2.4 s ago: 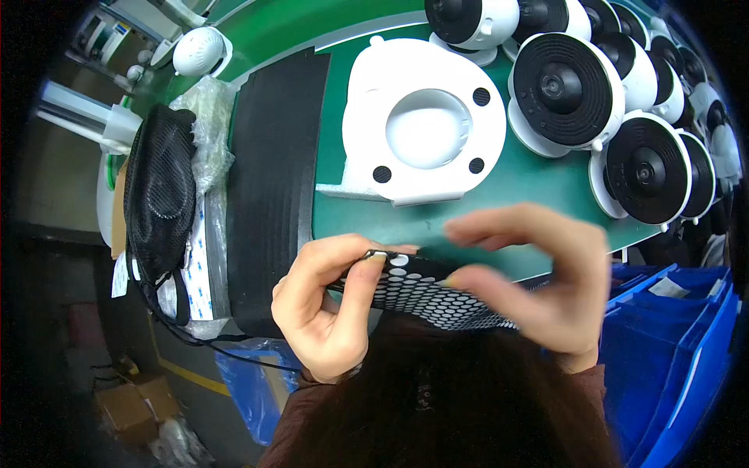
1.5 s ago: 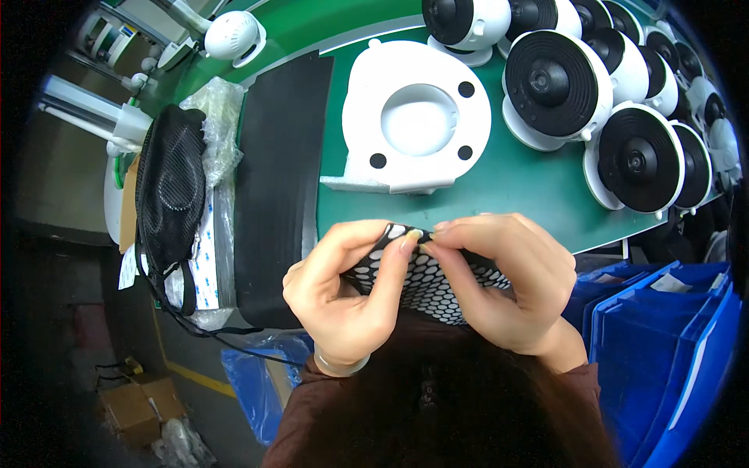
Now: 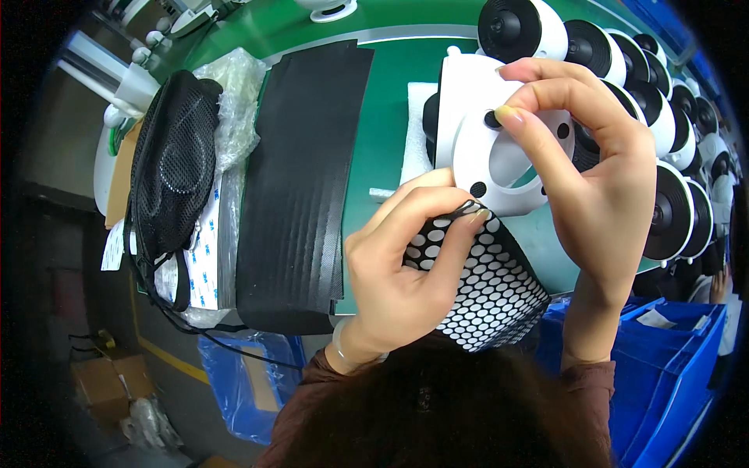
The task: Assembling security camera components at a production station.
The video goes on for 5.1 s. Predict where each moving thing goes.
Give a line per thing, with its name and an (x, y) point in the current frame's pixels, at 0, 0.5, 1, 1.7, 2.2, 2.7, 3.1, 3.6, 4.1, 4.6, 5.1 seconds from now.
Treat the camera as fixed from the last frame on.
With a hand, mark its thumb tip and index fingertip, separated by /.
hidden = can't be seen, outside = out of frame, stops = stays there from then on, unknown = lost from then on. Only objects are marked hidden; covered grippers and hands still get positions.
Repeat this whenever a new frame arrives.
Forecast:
sheet of round adhesive pads: (482, 284) (486, 283) (483, 284) (414, 310) (395, 305) (408, 305) (434, 312) (432, 305) (453, 327) (457, 312) (439, 320)
white and black round camera unit: (491, 135) (494, 132) (497, 132) (365, 2) outside outside stops
white and black round camera unit: (521, 29) (521, 29) (521, 29) (521, 29) (521, 29) (521, 29) (480, 21) (459, 5) (474, 144) (487, 135) (490, 146)
left hand: (471, 220)/(461, 196) (473, 216)/(466, 194) (467, 220)/(459, 194) (351, 244)/(351, 230) (361, 271)/(368, 257) (351, 251)/(351, 240) (354, 239)/(351, 228) (354, 225)/(347, 214) (458, 259)/(453, 244) (446, 242)/(441, 228) (392, 265)/(385, 257)
right hand: (517, 111)/(523, 107) (521, 116)/(525, 106) (509, 118)/(521, 111) outside (384, 28)/(371, 29) (454, 13)/(457, 1) (501, 73)/outside (454, 34)/outside (458, 121)/(452, 69) (489, 159)/(494, 54) (487, 298)/(489, 270)

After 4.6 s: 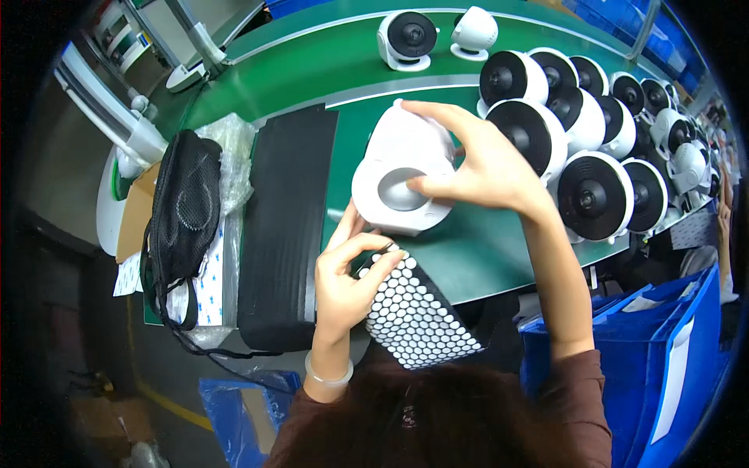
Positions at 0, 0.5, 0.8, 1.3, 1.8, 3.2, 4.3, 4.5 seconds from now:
sheet of round adhesive pads: (415, 314) (392, 313) (416, 321) (419, 313) (419, 313) (413, 299) (415, 296) (402, 310)
small black round pad: hidden hidden hidden hidden (414, 278) (424, 241) (387, 223) (391, 219)
left hand: (398, 257)/(392, 246) (351, 272)/(344, 266) (397, 282)/(392, 281) (404, 278)/(401, 279) (398, 274)/(392, 282) (382, 258)/(375, 253) (396, 253)/(390, 238) (380, 278)/(380, 270)
right hand: (417, 186)/(414, 104) (426, 289)/(421, 265) (427, 282)/(428, 266) (438, 280)/(443, 271) (427, 279)/(432, 268) (442, 237)/(443, 229) (407, 213)/(415, 195) (440, 247)/(431, 228)

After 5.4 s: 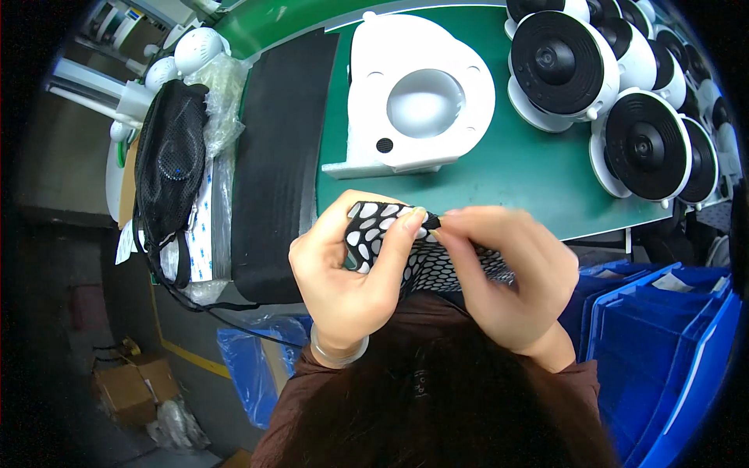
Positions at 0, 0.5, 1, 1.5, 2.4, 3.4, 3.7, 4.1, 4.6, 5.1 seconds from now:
sheet of round adhesive pads: (428, 255) (429, 252) (434, 251) (436, 249) (444, 242) (421, 254) (424, 251) (428, 248) (450, 245) (448, 238)
small black round pad: (431, 221) (433, 220) (438, 219) (439, 217) (467, 144) stops
small black round pad: hidden hidden hidden hidden hidden hidden hidden (444, 223) (480, 92) (480, 92)
left hand: (416, 212)/(406, 212) (413, 211)/(403, 211) (417, 210)/(406, 210) (418, 209)/(407, 208) (412, 183)/(404, 168) (391, 211)/(378, 207) (397, 209)/(383, 207) (400, 203)/(388, 203) (398, 177)/(387, 167) (398, 174)/(386, 166)
right hand: (454, 235)/(458, 221) (452, 233)/(460, 219) (457, 234)/(459, 218) (460, 227)/(464, 212) (476, 144)/(480, 132) (435, 236)/(445, 219) (446, 235)/(452, 219) (455, 237)/(459, 223) (495, 90)/(494, 83) (489, 90)/(491, 83)

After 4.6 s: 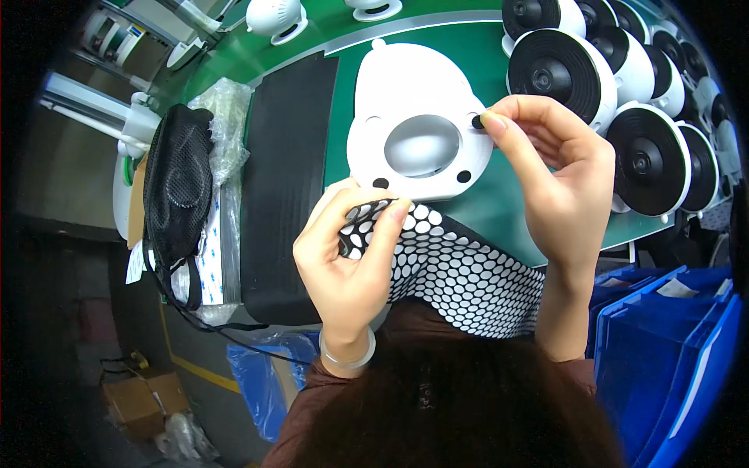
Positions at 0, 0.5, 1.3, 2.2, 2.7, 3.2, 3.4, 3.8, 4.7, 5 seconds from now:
sheet of round adhesive pads: (451, 271) (449, 264) (417, 292) (425, 282) (445, 266) (429, 262) (430, 264) (439, 265) stops
white and black round camera unit: (418, 122) (419, 119) (418, 121) (418, 121) (419, 118) (408, 118) (406, 121) (407, 120) (396, 128) (388, 130)
small black round pad: hidden hidden hidden (438, 247) (425, 138) (388, 126) (391, 128) (400, 122) (399, 134) (400, 136)
left hand: (400, 207)/(390, 198) (400, 204)/(388, 197) (374, 253)/(365, 244) (405, 243)/(367, 244) (400, 194)/(372, 161) (394, 182)/(385, 168) (396, 182)/(386, 166) (401, 182)/(392, 168) (406, 190)/(395, 189) (406, 189)/(393, 187)
right hand: (492, 120)/(491, 111) (485, 120)/(488, 112) (456, 263)/(449, 233) (448, 259)/(454, 251) (455, 140)/(456, 126) (417, 118)/(418, 110) (416, 121)/(422, 112) (411, 105)/(403, 93) (423, 136)/(419, 124) (430, 139)/(425, 130)

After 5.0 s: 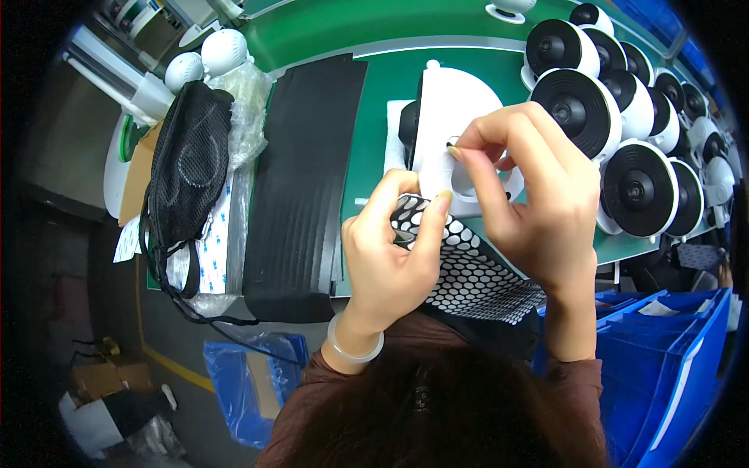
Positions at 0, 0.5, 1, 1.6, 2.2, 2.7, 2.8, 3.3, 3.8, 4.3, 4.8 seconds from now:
sheet of round adhesive pads: (470, 269) (464, 265) (463, 265) (438, 270) (418, 285) (414, 289) (414, 288) (416, 292) (422, 288) (419, 300) (441, 344)
white and black round camera unit: (461, 138) (459, 136) (453, 137) (460, 122) outside outside (431, 2) outside stops
white and black round camera unit: (224, 51) (224, 51) (224, 51) (224, 51) (224, 51) (224, 51) (224, 51) outside (413, 40) (455, 156) (455, 156)
left hand: (444, 195)/(431, 192) (439, 193)/(431, 190) (440, 196)/(430, 190) (392, 184)/(380, 152) (394, 245)/(394, 242) (401, 256)/(400, 251) (403, 256)/(401, 250) (403, 263)/(400, 255) (396, 244)/(395, 228) (388, 236)/(387, 230) (454, 302)/(457, 291)
right hand: (477, 153)/(477, 144) (475, 140)/(479, 127) (472, 139)/(478, 129) (436, 56)/(455, 88) (404, 15)/(411, 14) (449, 28)/(450, 29) (454, 39)/(456, 40) (347, 38)/outside (428, 37)/(433, 39) outside unknown

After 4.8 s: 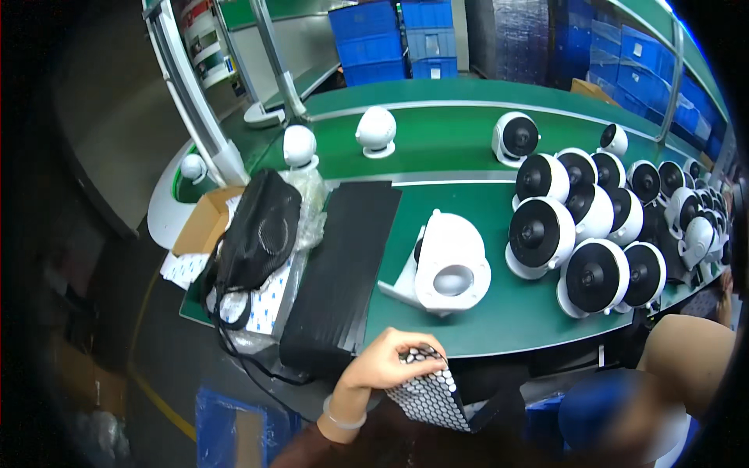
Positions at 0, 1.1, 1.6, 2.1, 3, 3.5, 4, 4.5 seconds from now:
sheet of round adhesive pads: (429, 395) (465, 386) (466, 373) (460, 393) (451, 391) (438, 387) (440, 374) (439, 370)
small black round pad: hidden hidden hidden hidden (453, 351) (444, 342) (433, 308) (431, 312)
left hand: (442, 365)/(445, 359) (432, 354)/(431, 349) (429, 334)/(428, 332) (442, 358)/(448, 347) (435, 352)/(435, 355) (420, 349)/(420, 349) (426, 337)/(426, 333) (428, 331)/(429, 328)
right hand: (671, 211)/(623, 170) (639, 375)/(635, 327) (559, 387)/(576, 330) (470, 374)/(470, 359) (464, 356)/(466, 350) (450, 352)/(451, 344) (447, 314)/(449, 305) (445, 315)/(448, 307)

